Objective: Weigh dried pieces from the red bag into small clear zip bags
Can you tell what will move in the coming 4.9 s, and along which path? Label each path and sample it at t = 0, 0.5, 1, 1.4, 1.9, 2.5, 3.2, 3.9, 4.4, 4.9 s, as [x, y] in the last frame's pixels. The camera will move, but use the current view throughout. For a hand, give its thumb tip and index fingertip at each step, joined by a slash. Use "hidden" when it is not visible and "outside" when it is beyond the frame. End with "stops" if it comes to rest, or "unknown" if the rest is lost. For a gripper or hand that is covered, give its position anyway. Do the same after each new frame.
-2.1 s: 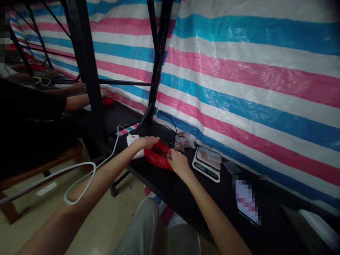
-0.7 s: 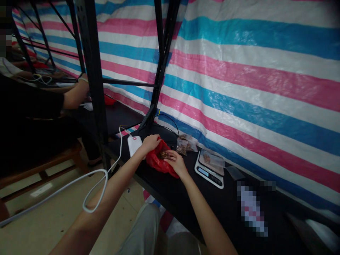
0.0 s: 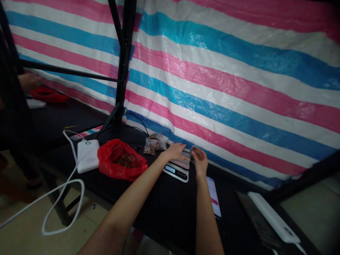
small clear plastic cup: [196, 152] [200, 157] [195, 153] [197, 152] [198, 152] [192, 150] [127, 161] [128, 162] [130, 162] [166, 151]
left hand: [189, 161]/[187, 148] [187, 164]/[188, 152] [190, 156]/[189, 150] [192, 156]/[191, 152] [191, 154]/[190, 148] [185, 149]/[185, 144] [125, 153]/[126, 153] [128, 144]/[128, 149] [132, 144]/[130, 146] [135, 142]/[138, 142]
right hand: [192, 152]/[197, 149] [197, 154]/[201, 151] [195, 153]/[196, 148] [197, 153]/[199, 147] [200, 152]/[202, 147] [194, 152]/[197, 150] [130, 166]/[123, 160] [133, 167]/[127, 159] [128, 168]/[127, 157] [159, 154]/[164, 145]

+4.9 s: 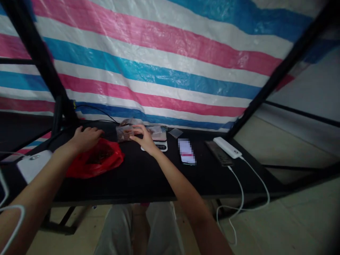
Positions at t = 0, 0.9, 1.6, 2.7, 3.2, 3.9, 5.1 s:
red plastic bag of dried pieces: [96, 159] [80, 163] stops
small clear plastic cup: [136, 132] [160, 124] [164, 122] [163, 123] [167, 121] [210, 165] [207, 165]
dark phone with charging cable: [219, 153] [219, 153] [219, 153] [219, 153] [219, 153] [219, 153] [214, 164]
right hand: [129, 137]/[132, 127] [161, 125]/[161, 120] [165, 124]/[166, 120] [166, 123]/[164, 118] [170, 123]/[171, 121] [209, 172]/[211, 164] [216, 174]/[227, 171]

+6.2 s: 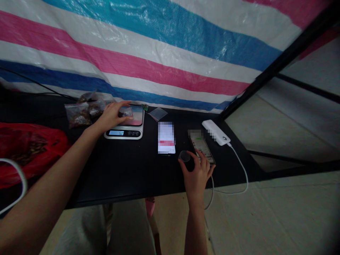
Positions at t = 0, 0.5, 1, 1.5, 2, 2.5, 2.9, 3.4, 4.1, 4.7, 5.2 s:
red plastic bag of dried pieces: [31, 152] [31, 152] [31, 152] [38, 149] [46, 156] [38, 160] [28, 161] outside stops
small clear plastic cup: [185, 157] [191, 161] [148, 155] [18, 156] [34, 155] [33, 159] [46, 152] [73, 116] [134, 106] [115, 97] [119, 99]
clear zip bag with dried pieces: [126, 112] [118, 117] [118, 117] [118, 117] [118, 117] [118, 117] [118, 117] [118, 117] [125, 112] [107, 106] [117, 107]
left hand: [132, 117]/[131, 102] [113, 110]/[116, 100] [23, 138]/[33, 126] [6, 132]/[15, 136] [18, 150]/[22, 152] outside/[22, 138] [6, 133]/[27, 129] [5, 129]/[9, 112] [129, 118]/[130, 107] [117, 109]/[121, 103] [126, 108]/[126, 101]
right hand: [182, 158]/[188, 153] [186, 163]/[193, 155] [147, 161]/[153, 147] [8, 167]/[20, 150] [48, 154]/[47, 148] [47, 162]/[33, 154] [49, 159]/[41, 147] [67, 123]/[76, 107] [137, 107]/[140, 101] [119, 98]/[121, 89] [123, 99]/[125, 90]

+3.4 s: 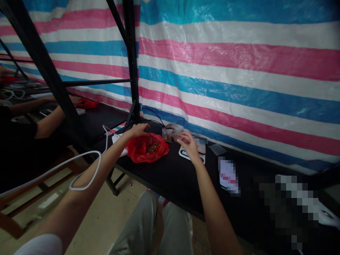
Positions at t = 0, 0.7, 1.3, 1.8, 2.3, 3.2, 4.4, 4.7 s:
small clear plastic cup: [182, 137] [206, 139] [200, 131] [205, 133] [190, 138] [154, 149] [186, 139] [207, 139]
clear zip bag with dried pieces: [197, 144] [198, 140] [192, 135] [196, 137] [185, 143] [185, 143] [185, 143] [196, 142]
left hand: [149, 135]/[150, 128] [200, 146]/[201, 138] [198, 138]/[198, 135] [201, 139]/[199, 134] [168, 138]/[169, 128] [142, 149]/[140, 148] [143, 140]/[144, 132] [197, 147]/[198, 135]
right hand: [178, 140]/[180, 133] [209, 139]/[209, 136] [202, 132]/[203, 127] [207, 134]/[207, 129] [188, 139]/[190, 132] [155, 151]/[150, 147] [185, 140]/[187, 132] [207, 141]/[210, 136]

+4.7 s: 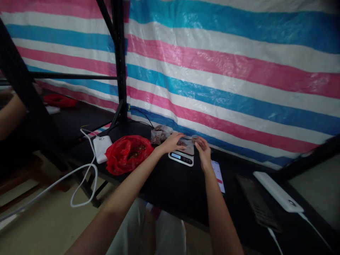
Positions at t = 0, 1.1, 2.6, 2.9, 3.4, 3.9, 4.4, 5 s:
small clear plastic cup: [196, 140] [193, 133] [181, 175] stops
left hand: [186, 148]/[187, 136] [190, 138]/[191, 135] [169, 134]/[170, 134] [168, 133]/[169, 133] [169, 133]/[169, 133] [173, 130]/[172, 133] [183, 140]/[183, 139] [182, 133]/[182, 136]
right hand: [196, 142]/[198, 137] [193, 132]/[190, 129] [182, 180]/[186, 166] [195, 145]/[197, 142] [196, 139]/[198, 143] [188, 143]/[188, 145] [190, 139]/[189, 139] [188, 140]/[190, 136]

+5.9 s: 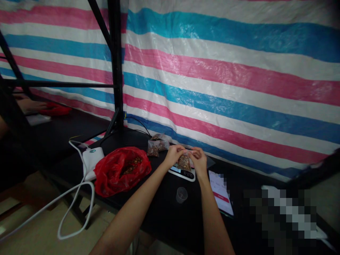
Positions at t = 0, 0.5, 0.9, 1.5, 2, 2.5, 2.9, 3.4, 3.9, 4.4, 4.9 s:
clear zip bag with dried pieces: [185, 159] [186, 157] [185, 161] [183, 159] [185, 157] [142, 144] [143, 147] stops
empty clear zip bag: hidden hidden hidden hidden hidden [204, 158] [201, 149] [187, 145] [185, 150] [185, 152] [182, 150]
left hand: [186, 150]/[187, 152] [186, 149]/[186, 149] [187, 150]/[187, 150] [185, 149]/[185, 151] [184, 146]/[184, 152] [160, 139]/[155, 136] [178, 143]/[177, 142] [186, 147]/[186, 148] [187, 148]/[187, 150] [186, 149]/[187, 153] [187, 152]/[187, 153]
right hand: [189, 151]/[193, 149] [192, 150]/[199, 150] [188, 152]/[191, 153] [186, 152]/[191, 149] [190, 150]/[192, 148] [206, 164]/[205, 162] [206, 154]/[205, 154] [189, 152]/[186, 148] stops

